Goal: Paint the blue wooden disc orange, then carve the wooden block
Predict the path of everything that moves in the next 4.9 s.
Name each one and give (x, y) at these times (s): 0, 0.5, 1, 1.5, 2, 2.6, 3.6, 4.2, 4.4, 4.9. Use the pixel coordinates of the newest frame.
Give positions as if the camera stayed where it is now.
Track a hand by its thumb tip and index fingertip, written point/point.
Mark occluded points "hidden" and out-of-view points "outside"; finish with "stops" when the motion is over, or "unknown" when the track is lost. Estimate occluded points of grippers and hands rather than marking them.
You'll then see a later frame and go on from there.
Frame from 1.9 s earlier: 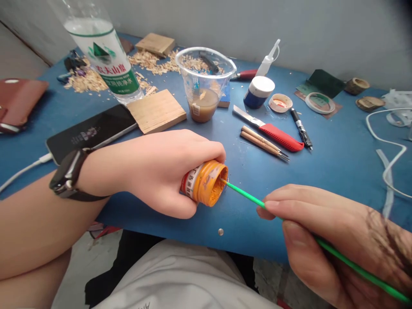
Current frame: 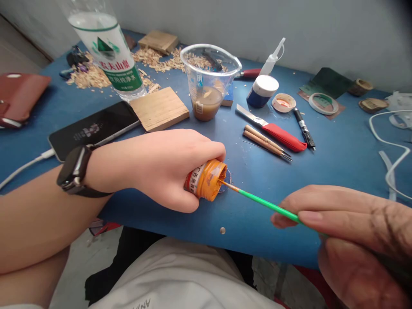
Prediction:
orange paint jar: (206, 179) (206, 182) (206, 157) (127, 109) (64, 40) (146, 59) (146, 64) stops
green paintbrush: hidden (307, 231) hidden hidden hidden (239, 19) (229, 49) (220, 59) (220, 59) (218, 47)
left hand: (190, 189)/(206, 176) (190, 189)/(208, 176) (192, 171)/(211, 155) (166, 143)/(182, 119) (174, 114)/(169, 84) (191, 97)/(180, 73) (182, 94)/(169, 59) (186, 104)/(177, 75) (189, 108)/(183, 82) (187, 114)/(188, 91)

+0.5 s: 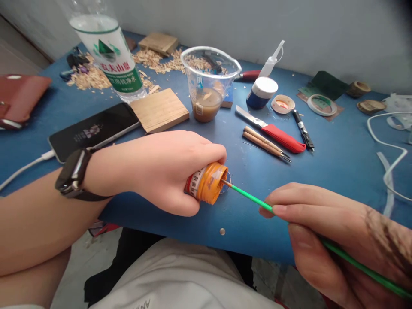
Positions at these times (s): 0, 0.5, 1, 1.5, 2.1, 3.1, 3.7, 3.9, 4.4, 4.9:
orange paint jar: (207, 183) (207, 159) (130, 112) (69, 46) (148, 62) (148, 67) stops
green paintbrush: (306, 232) hidden hidden hidden (239, 23) (229, 52) (220, 62) (220, 61) (218, 50) (222, 50)
left hand: (191, 190)/(208, 178) (193, 172)/(211, 156) (166, 144)/(182, 120) (174, 115)/(170, 86) (191, 98)/(180, 74) (182, 95)/(169, 61) (186, 105)/(178, 76) (189, 109)/(183, 83) (187, 115)/(188, 92) (185, 115)/(188, 92)

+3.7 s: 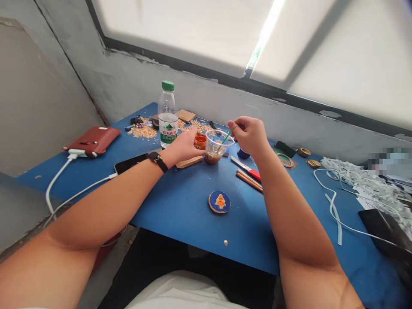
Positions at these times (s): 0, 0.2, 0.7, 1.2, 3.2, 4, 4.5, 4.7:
left hand: (204, 153)/(201, 138) (206, 156)/(203, 142) (205, 159)/(206, 147) stops

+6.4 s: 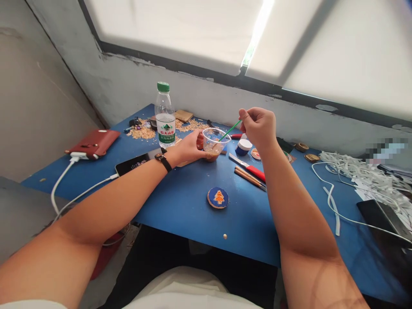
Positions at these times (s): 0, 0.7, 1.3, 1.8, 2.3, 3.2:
green paintbrush: (232, 129) (225, 135) (229, 133) (225, 134) (228, 133) (237, 124)
right hand: (227, 107)/(237, 120) (218, 118)/(231, 130) (225, 119)/(234, 129) (218, 120)/(229, 126) (224, 119)/(230, 130) (254, 90)/(254, 113)

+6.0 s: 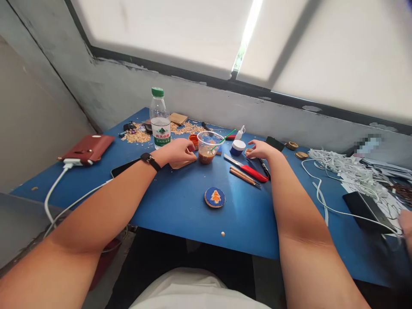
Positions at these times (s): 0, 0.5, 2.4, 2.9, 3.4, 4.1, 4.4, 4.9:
orange paint jar: (194, 142) (194, 142) (191, 135) (183, 132) (213, 162) (209, 175) (207, 183) (209, 174)
white paint jar lid: (250, 153) (262, 119) (247, 169) (260, 169) (269, 162) (221, 178) (221, 186) (220, 177)
right hand: (247, 157)/(246, 145) (254, 128)/(256, 115) (233, 151)/(233, 154) (241, 152)/(237, 163) (240, 154)/(243, 157) (213, 182)/(209, 161) (213, 193)/(213, 177) (209, 181)/(205, 167)

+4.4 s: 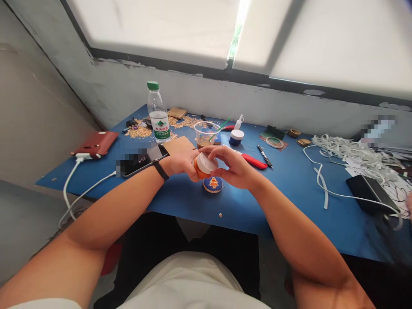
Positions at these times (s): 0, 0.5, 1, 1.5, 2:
orange paint jar: (202, 168) (204, 161) (207, 159) (210, 162) (208, 153)
white paint jar lid: (207, 162) (209, 158) (209, 156) (212, 159) (210, 149)
left hand: (198, 181)/(206, 173) (208, 174)/(210, 165) (217, 170)/(211, 161) (214, 174)/(213, 164) (214, 163)/(211, 152)
right hand: (206, 176)/(207, 162) (203, 167)/(201, 154) (197, 160)/(205, 154) (203, 161)/(208, 156) (203, 150)/(209, 144)

